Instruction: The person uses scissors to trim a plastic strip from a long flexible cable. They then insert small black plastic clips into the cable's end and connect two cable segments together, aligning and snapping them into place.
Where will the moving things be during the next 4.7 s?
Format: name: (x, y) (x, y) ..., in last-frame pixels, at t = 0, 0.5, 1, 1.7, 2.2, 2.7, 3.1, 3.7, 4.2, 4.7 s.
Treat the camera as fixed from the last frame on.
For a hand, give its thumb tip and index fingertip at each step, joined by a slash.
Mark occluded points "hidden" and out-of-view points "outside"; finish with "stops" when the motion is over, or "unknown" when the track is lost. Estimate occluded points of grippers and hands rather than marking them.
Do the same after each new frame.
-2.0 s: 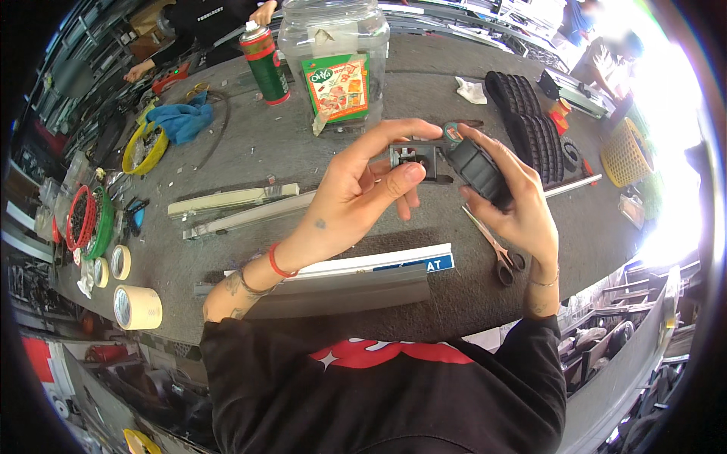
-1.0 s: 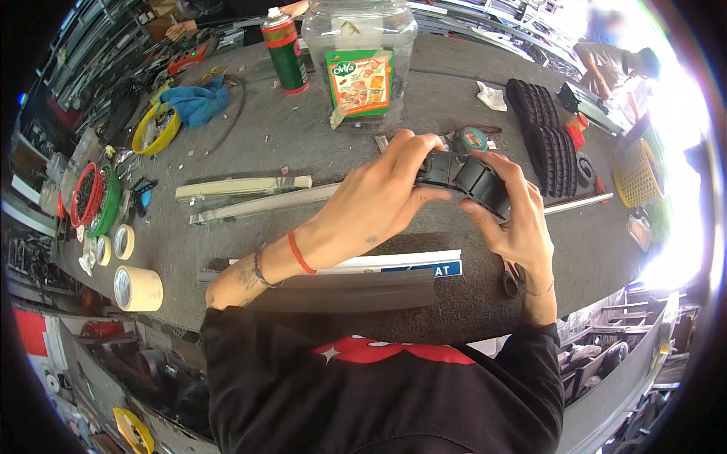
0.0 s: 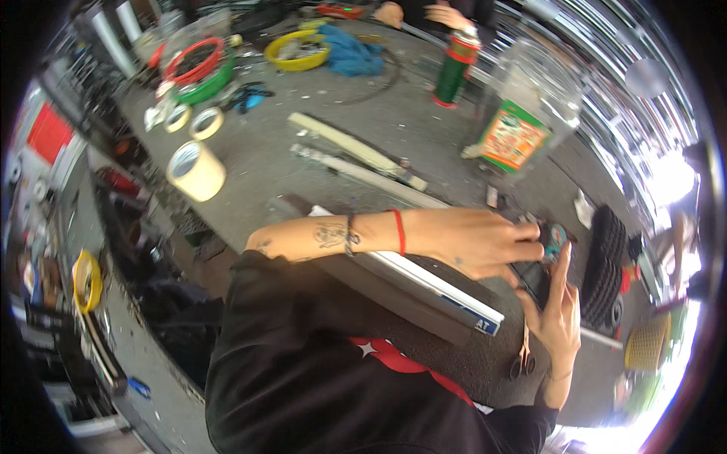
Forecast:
black plastic cable chain: (532, 276) (455, 294) (356, 263) (364, 157) (368, 185) (366, 198) (364, 196) (366, 190) (360, 191) (357, 190)
left hand: (499, 285)/(531, 252) (414, 315)/(419, 281) (277, 267)/(282, 236) (280, 128)/(297, 102) (303, 127)/(321, 126) (309, 141)/(322, 143) (309, 141)/(321, 143) (310, 139)/(323, 142) (302, 133)/(319, 137) (302, 137)/(315, 137)
right hand: (515, 292)/(564, 240) (486, 313)/(474, 256) (417, 278)/(420, 243) (395, 214)/(418, 193) (401, 236)/(414, 205) (389, 241)/(408, 206) (389, 239)/(407, 204) (389, 235)/(408, 202) (387, 236)/(410, 204) (383, 232)/(405, 201)

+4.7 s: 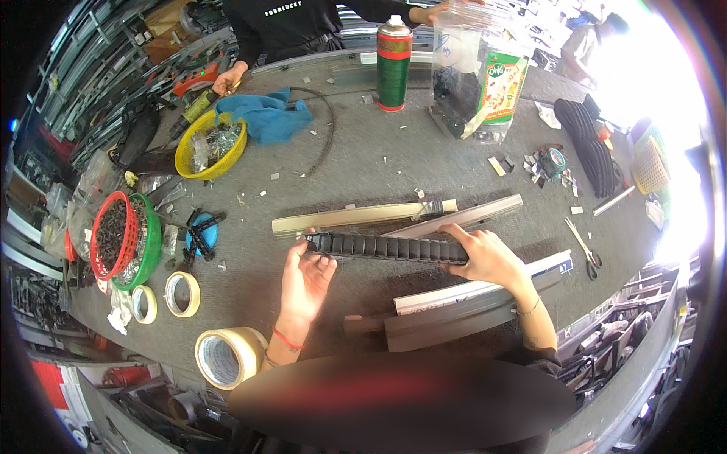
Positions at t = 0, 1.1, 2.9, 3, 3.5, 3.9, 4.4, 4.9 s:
black plastic cable chain: (386, 247) (397, 226) (406, 285) stops
clear zip bag of screws: hidden hidden (358, 120) (360, 123) (376, 123) (372, 136) (371, 139) (385, 139)
left hand: (301, 241)/(312, 230) (314, 232)/(324, 221) (310, 256)/(307, 236) (310, 256)/(308, 237) (318, 255)/(324, 246) (392, 198)/(393, 161) (403, 190)/(403, 157) (424, 206)/(421, 175)
right hand: (447, 267)/(446, 228) (457, 257)/(450, 221) (357, 55)/(370, 17) (358, 59)/(369, 24) (395, 88)/(391, 79) (388, 124)/(383, 106) (397, 142)/(382, 139) (390, 131)/(390, 125)

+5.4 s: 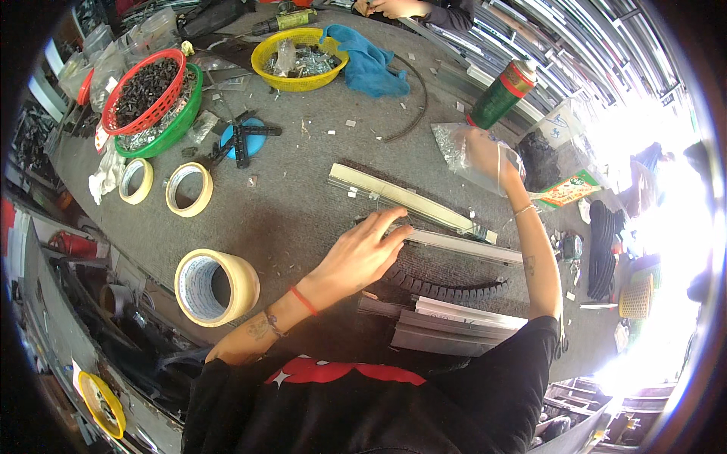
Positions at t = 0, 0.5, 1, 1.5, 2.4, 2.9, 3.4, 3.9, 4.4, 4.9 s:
black plastic cable chain: (420, 286) (420, 286) (420, 286) (420, 286) (403, 269) (429, 209) (434, 232) (416, 219) (242, 213) (261, 213)
clear zip bag of screws: (468, 152) (467, 156) (465, 159) (463, 156) (447, 140) stops
wide masking tape roll: (217, 287) (217, 287) (217, 287) (209, 239) (203, 226) stops
small silver screw: hidden hidden hidden hidden (510, 186) (492, 194) (481, 228) (485, 216) (438, 165) (434, 155)
left hand: (397, 251)/(406, 233) (355, 333)/(379, 320) (202, 254)/(196, 229) (191, 216)/(200, 202) (374, 236)/(359, 214) (446, 245)/(445, 178) (449, 257)/(447, 213) (443, 243)/(449, 185) (80, 126)/(156, 26) (117, 83)/(216, 13)
right hand: (468, 145)/(463, 139) (464, 152)/(457, 146) (451, 163)/(449, 160) (451, 159)/(454, 157) (510, 189)/(504, 188) (497, 197)/(486, 190) (485, 235)/(479, 230) (493, 216)/(479, 213) (445, 169)/(436, 159) (443, 155)/(438, 147)

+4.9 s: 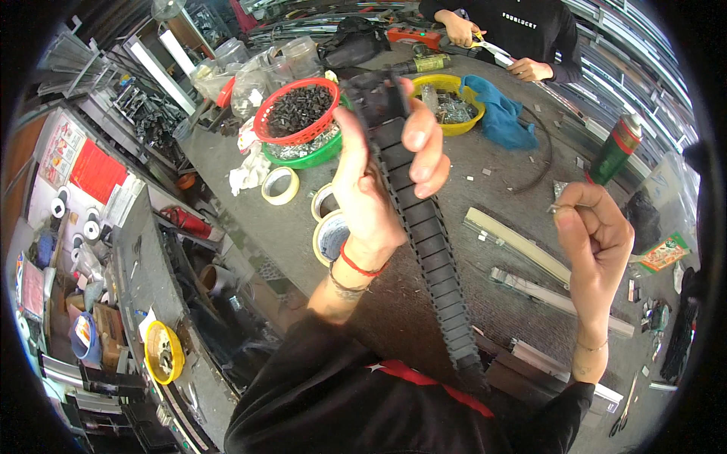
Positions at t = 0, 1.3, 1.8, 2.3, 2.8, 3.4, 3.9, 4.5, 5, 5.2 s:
black plastic cable chain: (428, 233) (438, 282) (445, 285) (440, 277) (438, 280) (436, 277) (435, 278) (448, 280) (453, 276) (452, 266)
small silver screw: (552, 209) (543, 193) (546, 194) (551, 196) (553, 231) (545, 239) (539, 246) (546, 243) (543, 227) (534, 195)
left hand: (317, 108)/(405, 77) (527, 175)/(538, 214) (531, 181)/(541, 216) (531, 185)/(546, 227) (541, 210)/(545, 253) (536, 219)/(539, 262) (534, 222)/(538, 267) (536, 218)/(542, 266) (529, 203)/(543, 249) (511, 174)/(538, 216)
right hand: (558, 210)/(556, 203) (549, 196)/(557, 196) (549, 203)/(552, 200) (554, 206)/(558, 200) (559, 233)/(563, 225) (548, 241)/(552, 233) (545, 246)/(551, 241) (551, 246)/(552, 245) (550, 226)/(551, 227) (544, 215)/(552, 206)

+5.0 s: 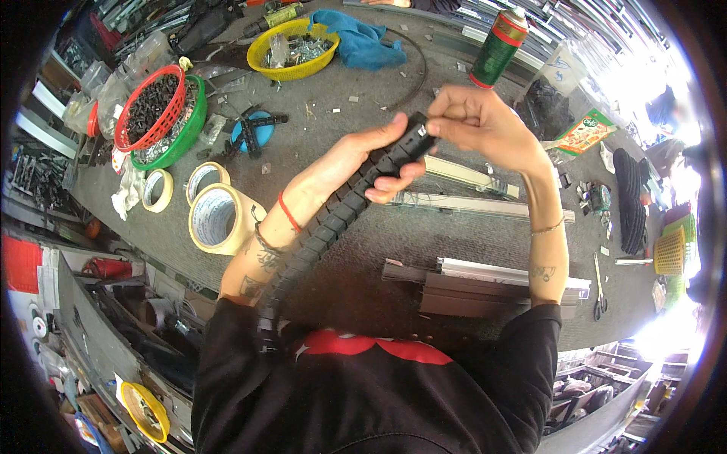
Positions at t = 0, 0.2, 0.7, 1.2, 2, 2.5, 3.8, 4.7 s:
black plastic cable chain: (335, 216) (326, 204) (329, 207) (332, 204) (323, 207) (352, 199) (346, 201) (342, 201)
clear zip bag of screws: (447, 99) (447, 99) (447, 99) (447, 99) (447, 99) (447, 99) (469, 117) (478, 109)
small silver screw: (423, 131) (399, 98) (401, 100) (404, 106) (399, 96) hidden (404, 109) hidden
left hand: (397, 109)/(433, 155) (364, 84)/(413, 120) (364, 82)/(403, 128) (357, 82)/(412, 130) (357, 73)/(416, 109) (347, 80)/(407, 140) (381, 92)/(420, 118) (398, 116)/(412, 140)
right hand: (430, 127)/(433, 128) (418, 116)/(426, 105) (402, 120)/(416, 106) (416, 117)/(423, 104) (425, 112)/(441, 94) (414, 120)/(433, 105) (468, 107)/(450, 95) (448, 140)/(432, 132)

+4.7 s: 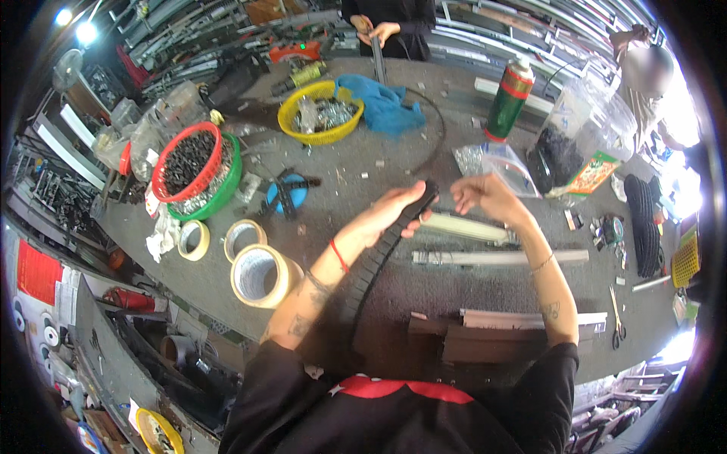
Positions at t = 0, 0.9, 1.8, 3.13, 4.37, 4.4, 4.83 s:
black plastic cable chain: (373, 261) (430, 274) (361, 230) (426, 228) (432, 234) stops
small silver screw: hidden (492, 206) (503, 256) (457, 192) stops
left hand: (421, 181)/(434, 202) (445, 303)/(438, 249) (481, 261)/(490, 211) (455, 208)/(453, 160) (440, 191)/(445, 168) (440, 191)/(444, 169) (438, 193)/(441, 175)
right hand: (467, 198)/(452, 191) (502, 202)/(499, 193) (497, 262)/(509, 245) (458, 209)/(468, 191) stops

